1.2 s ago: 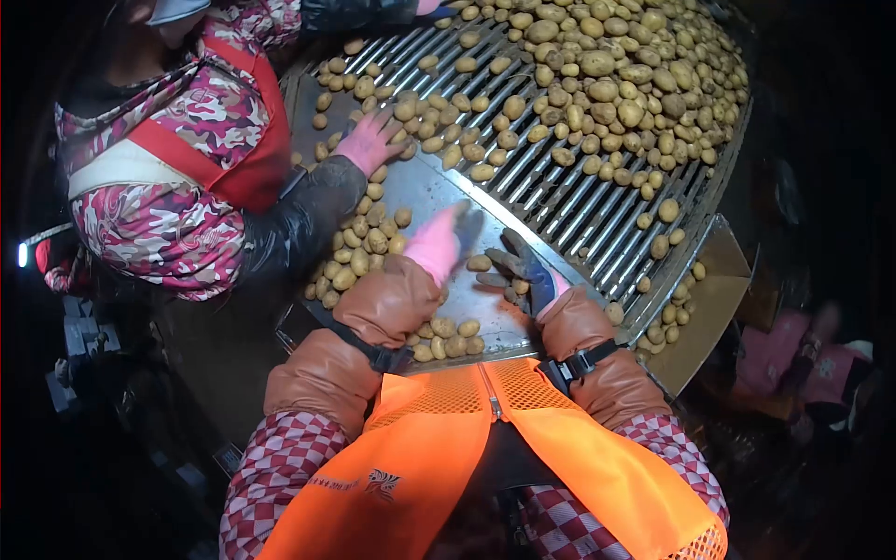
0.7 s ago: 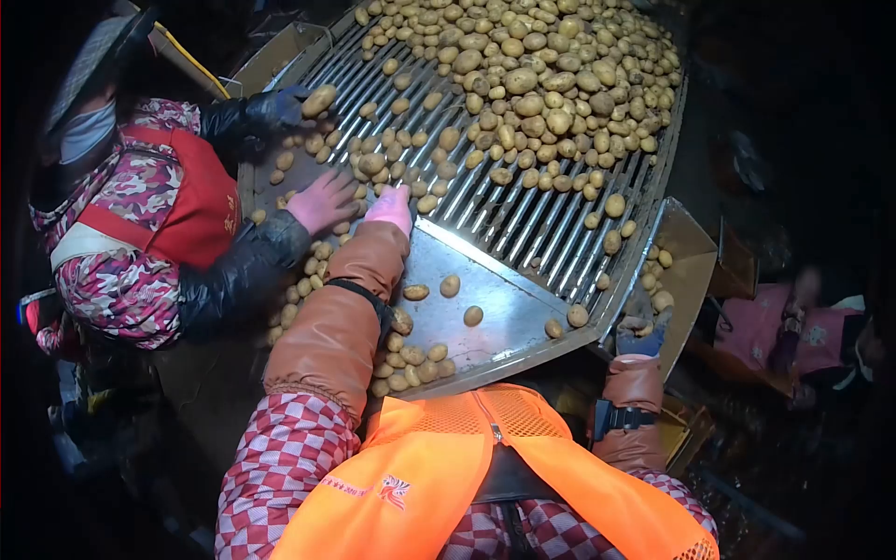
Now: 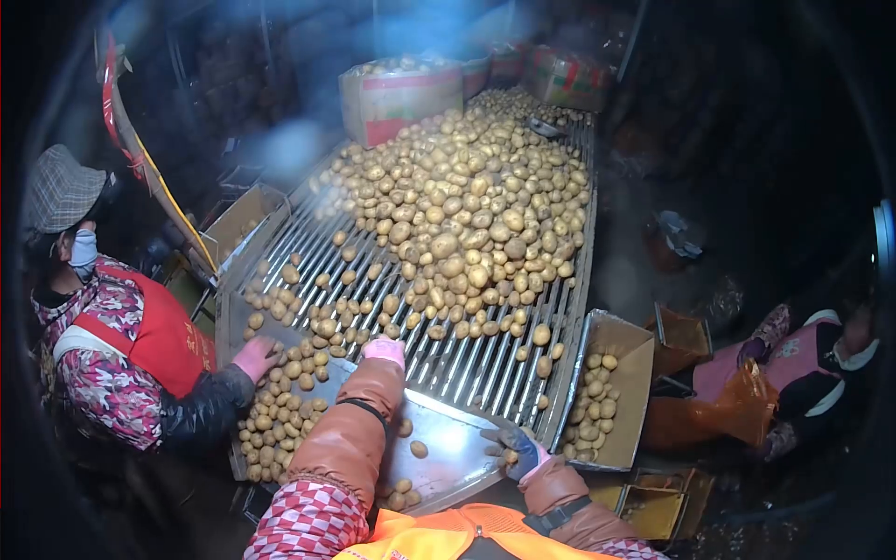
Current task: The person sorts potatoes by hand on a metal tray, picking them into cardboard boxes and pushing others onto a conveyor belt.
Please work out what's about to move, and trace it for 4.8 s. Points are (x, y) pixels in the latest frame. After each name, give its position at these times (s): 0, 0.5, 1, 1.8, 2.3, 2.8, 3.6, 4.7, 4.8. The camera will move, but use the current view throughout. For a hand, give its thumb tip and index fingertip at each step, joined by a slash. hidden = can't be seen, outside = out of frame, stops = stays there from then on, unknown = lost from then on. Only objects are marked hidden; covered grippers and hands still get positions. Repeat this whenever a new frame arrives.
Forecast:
oval yellow potato: hidden hidden hidden (398, 437) (398, 437) (455, 433) hidden hidden hidden
left hand: (394, 356)/(397, 350) (448, 432)/(468, 408) (403, 459)/(410, 446) (340, 468)/(338, 456) (333, 453)/(332, 434) (388, 431)/(387, 411) (451, 406)/(452, 412) (353, 448)/(342, 426) (351, 465)/(358, 441)
right hand: (503, 431)/(490, 421) (487, 423)/(470, 416) (525, 412)/(514, 405) (465, 395)/(469, 386) (477, 400)/(466, 393) (444, 408)/(427, 425) (634, 466)/(640, 459) (451, 397)/(449, 400) (441, 411)/(437, 412)

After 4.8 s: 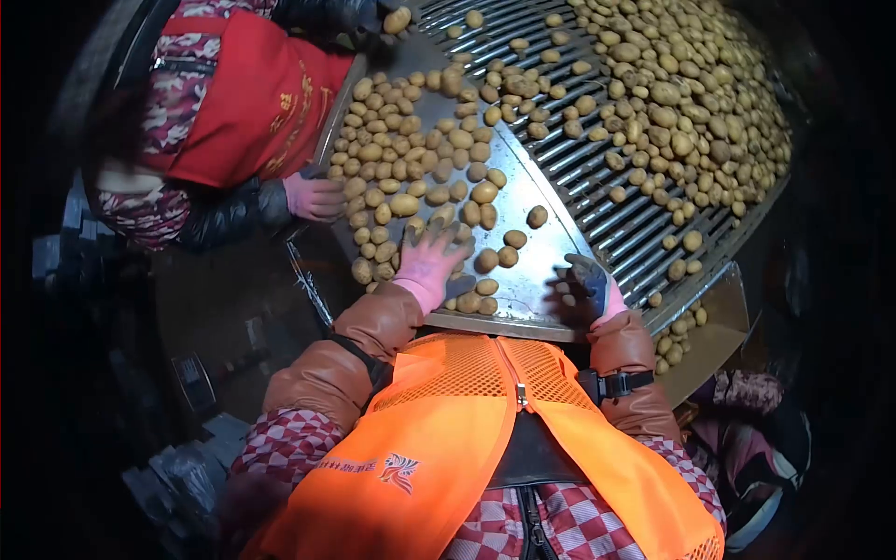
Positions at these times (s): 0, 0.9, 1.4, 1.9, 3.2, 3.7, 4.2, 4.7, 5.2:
large round potato: hidden (496, 214) (496, 214) (496, 214) (496, 214) (496, 214) (481, 234) (467, 215) (484, 236)
bunch of yellow potatoes: (472, 295) (472, 295) (475, 283) (450, 284) (434, 280) (434, 280) (407, 248) (377, 229) (332, 235)
left hand: (449, 270)/(469, 246) (444, 239)/(459, 214) (443, 293)/(459, 274) (392, 194)/(388, 173) (431, 119)/(443, 93) (390, 240)/(406, 217) (422, 279)/(429, 255) (531, 230)/(534, 199) (379, 253)/(384, 236)
right hand: (577, 266)/(567, 258) (543, 263)/(540, 248) (532, 272)/(530, 264) (465, 285)/(461, 265) (500, 234)/(500, 215) (568, 259)/(576, 244) (475, 284)/(470, 253) (563, 268)/(564, 255) (567, 272)/(564, 259)

